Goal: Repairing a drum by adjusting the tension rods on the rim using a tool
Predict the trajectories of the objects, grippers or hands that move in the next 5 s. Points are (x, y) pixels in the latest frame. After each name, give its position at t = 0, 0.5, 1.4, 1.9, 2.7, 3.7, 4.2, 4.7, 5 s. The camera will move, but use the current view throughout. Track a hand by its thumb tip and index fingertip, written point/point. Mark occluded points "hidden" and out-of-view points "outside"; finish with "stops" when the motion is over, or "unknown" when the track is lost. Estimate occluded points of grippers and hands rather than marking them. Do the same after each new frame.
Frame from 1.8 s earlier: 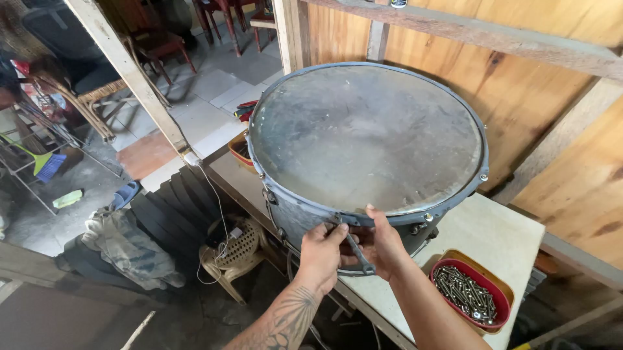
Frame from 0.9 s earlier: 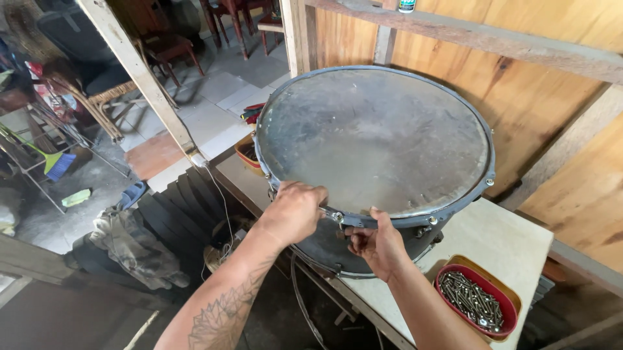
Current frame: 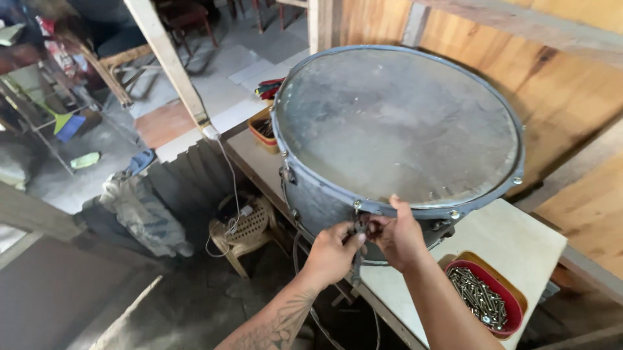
metal wrench: (358, 249) (370, 242) (376, 231) (339, 219) (323, 216) (361, 237) (334, 194) (332, 198) (334, 199)
left hand: (362, 234)/(365, 238) (363, 217)/(366, 223) (367, 209)/(370, 216) (353, 224)/(344, 216) (340, 225)/(336, 216) (366, 224)/(363, 225) (337, 206)/(334, 201) (334, 207)/(338, 198) (319, 214)/(335, 200)
right hand: (394, 198)/(369, 215) (393, 194)/(359, 215) (395, 198)/(372, 216) (394, 198)/(362, 218) (391, 199)/(359, 216) (392, 198)/(377, 210) (392, 197)/(360, 215) (394, 196)/(359, 215) (391, 200)/(379, 205)

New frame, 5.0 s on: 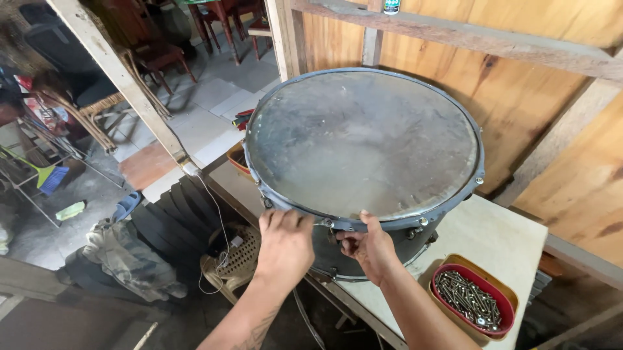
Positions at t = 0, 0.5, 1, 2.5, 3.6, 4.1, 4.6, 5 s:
metal wrench: (306, 222) (326, 213) (344, 254) hidden (357, 238) (360, 236) (361, 226) (362, 230)
left hand: (293, 238)/(308, 222) (333, 221)/(329, 213) (337, 233)/(344, 236) (371, 224)/(383, 204) (348, 228)/(352, 232) (350, 228)/(356, 232) (349, 220)/(354, 227) (352, 221)/(352, 231)
right hand: (363, 214)/(354, 220) (364, 208)/(337, 231) (364, 207)/(340, 234) (363, 212)/(346, 230) (362, 214)/(366, 238) (364, 213)/(351, 241) (371, 210)/(339, 230) (371, 213)/(365, 232)

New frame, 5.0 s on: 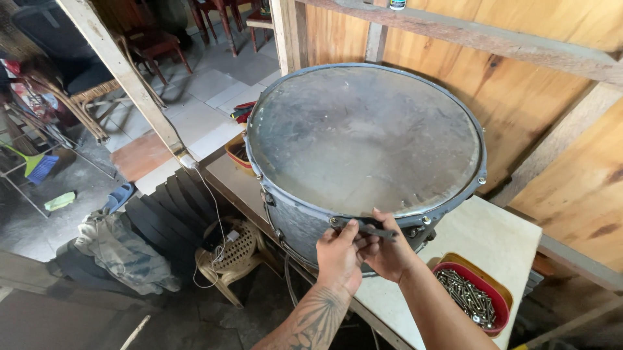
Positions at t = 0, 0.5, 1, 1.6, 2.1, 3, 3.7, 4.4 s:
large gray drum: (364, 162) (366, 163) (365, 162) (363, 166) (365, 170) (357, 170) (353, 172) (358, 171)
metal wrench: (365, 228) (311, 228) (279, 211) (245, 194) (284, 241) (310, 279) (336, 262) hidden
left hand: (355, 219)/(354, 229) (317, 240)/(318, 237) (323, 211)/(321, 213) (248, 205)/(254, 204) (297, 249)/(298, 249) (319, 278)/(301, 293) (339, 261)/(338, 266) (287, 201)/(286, 230)
right hand: (374, 211)/(367, 230) (377, 211)/(339, 232) (376, 208)/(338, 230) (369, 253)/(381, 245) (404, 256)/(439, 222) (368, 249)/(364, 255) (376, 219)/(356, 250) (384, 213)/(360, 248)

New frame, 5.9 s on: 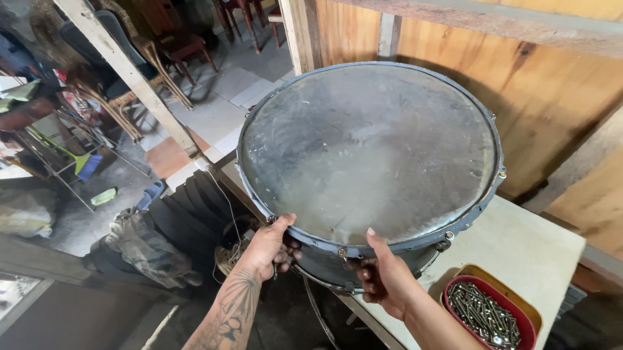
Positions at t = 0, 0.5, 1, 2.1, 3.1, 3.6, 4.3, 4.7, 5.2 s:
large gray drum: (370, 171) (366, 171) (362, 173) (371, 173) (377, 172) (374, 166) (355, 181) (348, 186) (350, 179)
metal wrench: (275, 261) (274, 257) (253, 227) (212, 191) (211, 189) (232, 197) (227, 208) (226, 184) (245, 218)
left hand: (294, 214)/(296, 240) (292, 218)/(297, 229) (271, 224)/(279, 238) (236, 192)/(231, 200) (233, 192)/(221, 202) (252, 193)/(249, 204) (244, 200)/(243, 213) (231, 193)/(236, 182) (250, 230)/(259, 207)
right hand: (371, 228)/(347, 267) (365, 240)/(353, 264) (378, 234)/(350, 266) (338, 295)/(331, 289) (323, 310)/(323, 302) (385, 258)/(360, 278) (439, 244)/(415, 259) (392, 256)/(398, 247) (427, 220)/(440, 226)

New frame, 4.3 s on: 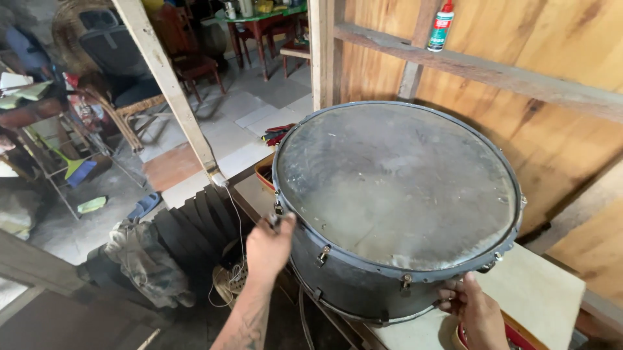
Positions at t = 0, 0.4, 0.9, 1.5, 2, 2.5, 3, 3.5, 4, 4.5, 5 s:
large gray drum: (395, 206) (390, 211) (391, 204) (399, 209) (397, 206) (396, 206) (395, 211) (394, 213) (395, 211) (413, 219) (417, 218)
metal wrench: (273, 222) (265, 199) (282, 233) (348, 277) (360, 258) (361, 261) (362, 259) (339, 260) (318, 261) (346, 308) (352, 330)
left hand: (291, 215)/(286, 227) (271, 207)/(274, 198) (288, 245)/(295, 224) (352, 269)/(353, 247) (352, 256)/(357, 245) (355, 258)/(357, 249) (352, 263)/(358, 247) (357, 284)/(352, 265) (332, 265)/(323, 245) (351, 309)/(351, 291) (358, 312)/(357, 321)
right hand: (470, 273)/(444, 287) (438, 279)/(436, 272) (464, 248)/(471, 255) (442, 269)/(457, 253) (429, 285)/(436, 262) (427, 286)/(435, 264) (423, 280)/(431, 260) (423, 335)/(428, 317) (386, 327)/(388, 311) (370, 295)/(370, 317) (372, 301)/(363, 312)

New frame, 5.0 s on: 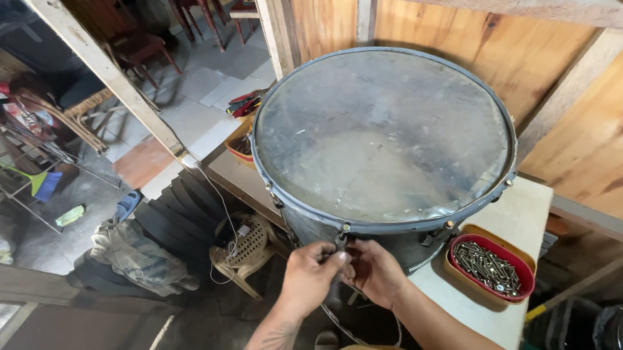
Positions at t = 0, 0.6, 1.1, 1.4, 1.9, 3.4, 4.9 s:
metal wrench: (338, 271) (374, 258) (341, 253) (325, 243) (330, 250) (326, 222) (328, 231)
left hand: (341, 254)/(341, 263) (363, 240)/(363, 252) (345, 255)/(350, 228) (320, 249)/(337, 220) (340, 250)/(345, 261) (326, 228)/(326, 227) (338, 240)/(331, 235)
right hand: (356, 244)/(349, 255) (377, 239)/(368, 257) (389, 215)/(340, 248) (382, 213)/(346, 246) (393, 210)/(340, 248) (382, 220)/(343, 242) (382, 221)/(341, 242)

